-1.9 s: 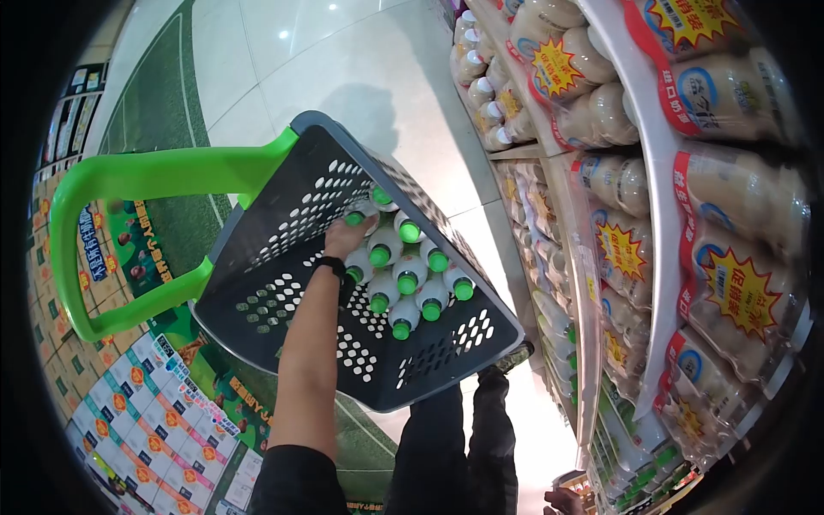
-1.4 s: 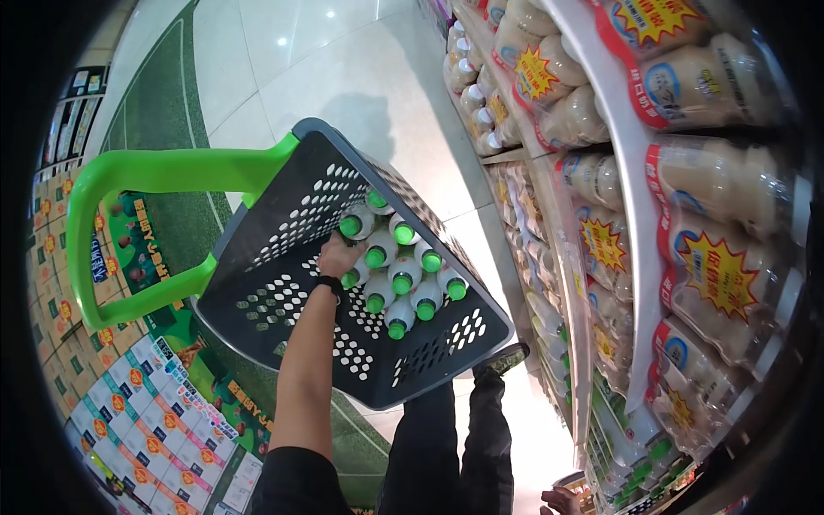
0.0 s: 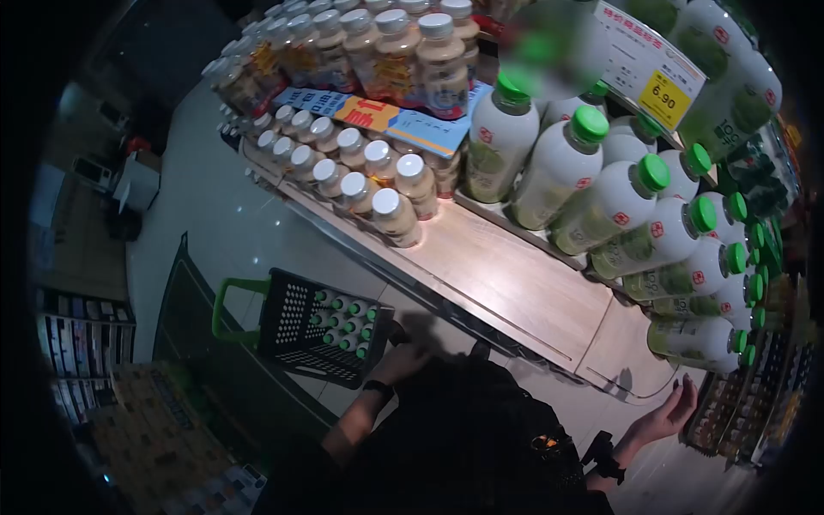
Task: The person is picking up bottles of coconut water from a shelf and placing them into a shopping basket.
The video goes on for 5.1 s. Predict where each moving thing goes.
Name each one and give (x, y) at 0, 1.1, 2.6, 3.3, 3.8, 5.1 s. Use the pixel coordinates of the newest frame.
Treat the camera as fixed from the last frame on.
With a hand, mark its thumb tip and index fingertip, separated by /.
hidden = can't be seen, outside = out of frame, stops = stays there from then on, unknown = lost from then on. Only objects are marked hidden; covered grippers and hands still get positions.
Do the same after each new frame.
white coconut water bottle with green cap: (691, 342) (732, 333) (717, 346) (670, 397) (632, 430) (277, 339)
left hand: (435, 349)/(430, 347) (478, 336)/(475, 335) (705, 371)/(712, 353) (700, 453)/(676, 391) outside (283, 338)/(269, 337)
right hand: (694, 396)/(705, 387) (745, 324)/(761, 320) (709, 356)/(738, 359) (664, 433)/(722, 359) (647, 446)/(674, 353) (380, 350)/(387, 321)

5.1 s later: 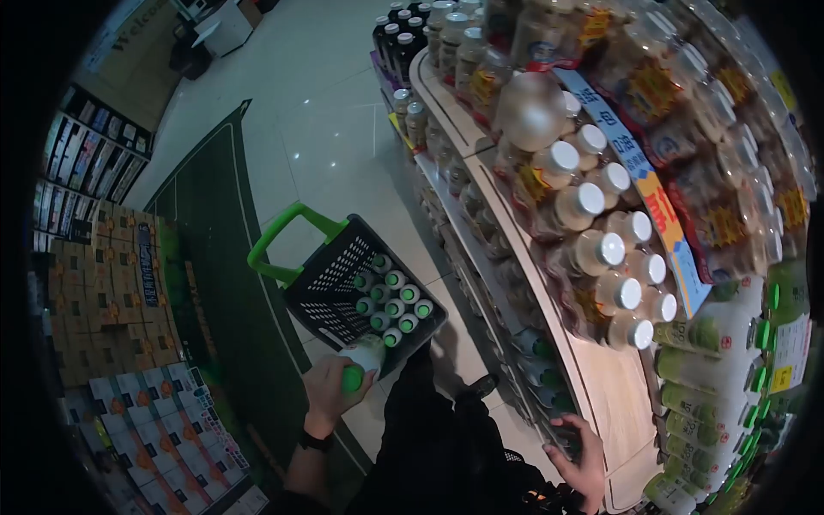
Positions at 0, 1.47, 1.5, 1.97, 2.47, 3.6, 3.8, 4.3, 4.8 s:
white coconut water bottle with green cap: (362, 360) (362, 282) (362, 281) (355, 285) (356, 291) (355, 286) (353, 287) (353, 287) hidden
left hand: (370, 361)/(350, 353) (364, 278)/(355, 270) (364, 277)/(355, 270) (368, 289)/(347, 277) (359, 283)/(346, 291) (361, 286)/(339, 279) (360, 288)/(346, 286) (423, 348)/(412, 357) (542, 399)/(523, 409)
right hand: (541, 451)/(557, 420) (447, 365)/(455, 360) (446, 365)/(455, 360) (453, 371)/(469, 366) (488, 388)/(493, 381) (479, 376)/(483, 367) (479, 388)/(483, 377) (540, 430)/(540, 426) (684, 488)/(684, 489)

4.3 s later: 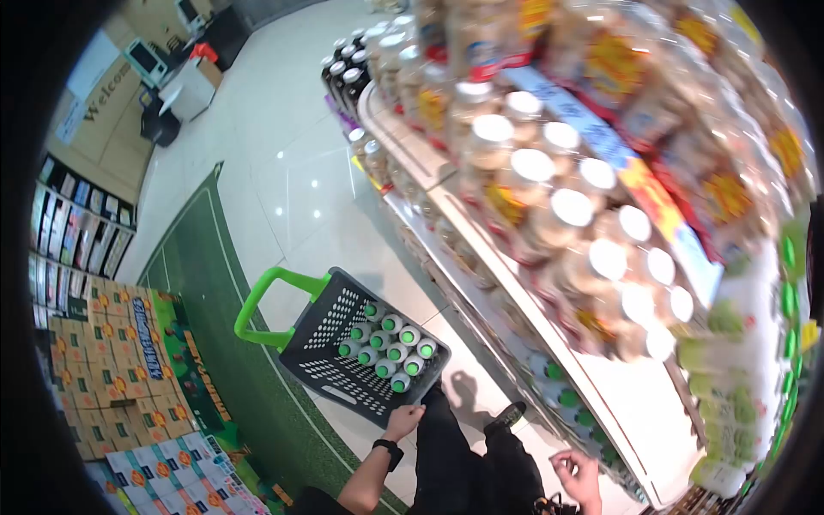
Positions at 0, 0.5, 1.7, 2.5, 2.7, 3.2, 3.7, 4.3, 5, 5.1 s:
white coconut water bottle with green cap: (721, 478) (721, 478) (729, 479) hidden (740, 481) hidden hidden outside outside outside
left hand: (422, 400)/(414, 410) (554, 429)/(535, 443) (635, 488)/(620, 500) unknown
right hand: (554, 463)/(554, 459) (725, 476)/(726, 476) unknown

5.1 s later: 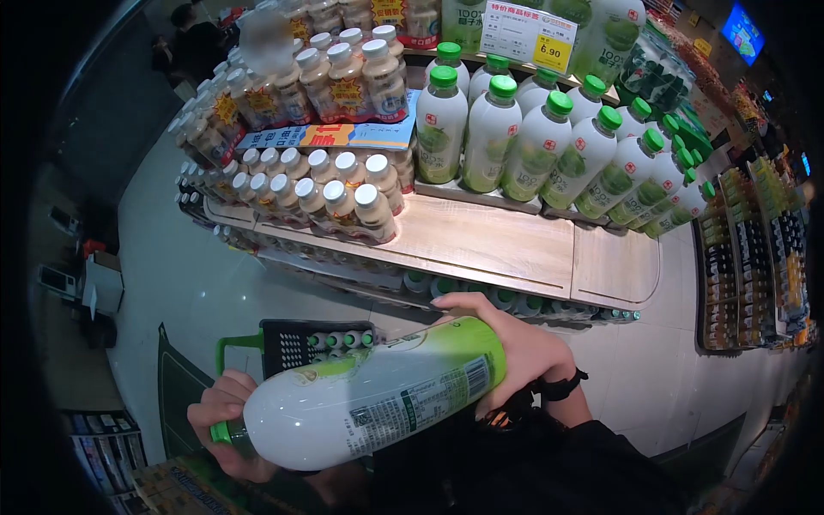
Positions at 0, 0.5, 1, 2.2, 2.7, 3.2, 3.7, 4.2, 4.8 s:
white coconut water bottle with green cap: (368, 393) (476, 344) (572, 292) (302, 386) (295, 350) (376, 288) (595, 242) (691, 228) (685, 221)
left hand: (212, 446)/(235, 407) (274, 472)/(301, 406) (638, 317)/(600, 290) (313, 395)/(301, 394) (310, 363)/(299, 358) (375, 311)/(362, 288) (561, 236)/(555, 211) (521, 268)/(516, 264) (521, 265)/(520, 266)
right hand: (477, 408)/(439, 303) (543, 351)/(523, 272) (571, 303)/(540, 237) (391, 339)/(392, 305) (346, 370)/(332, 324) (387, 318)/(383, 264) (579, 266)/(603, 212) (681, 225)/(705, 226) (677, 220)/(704, 223)

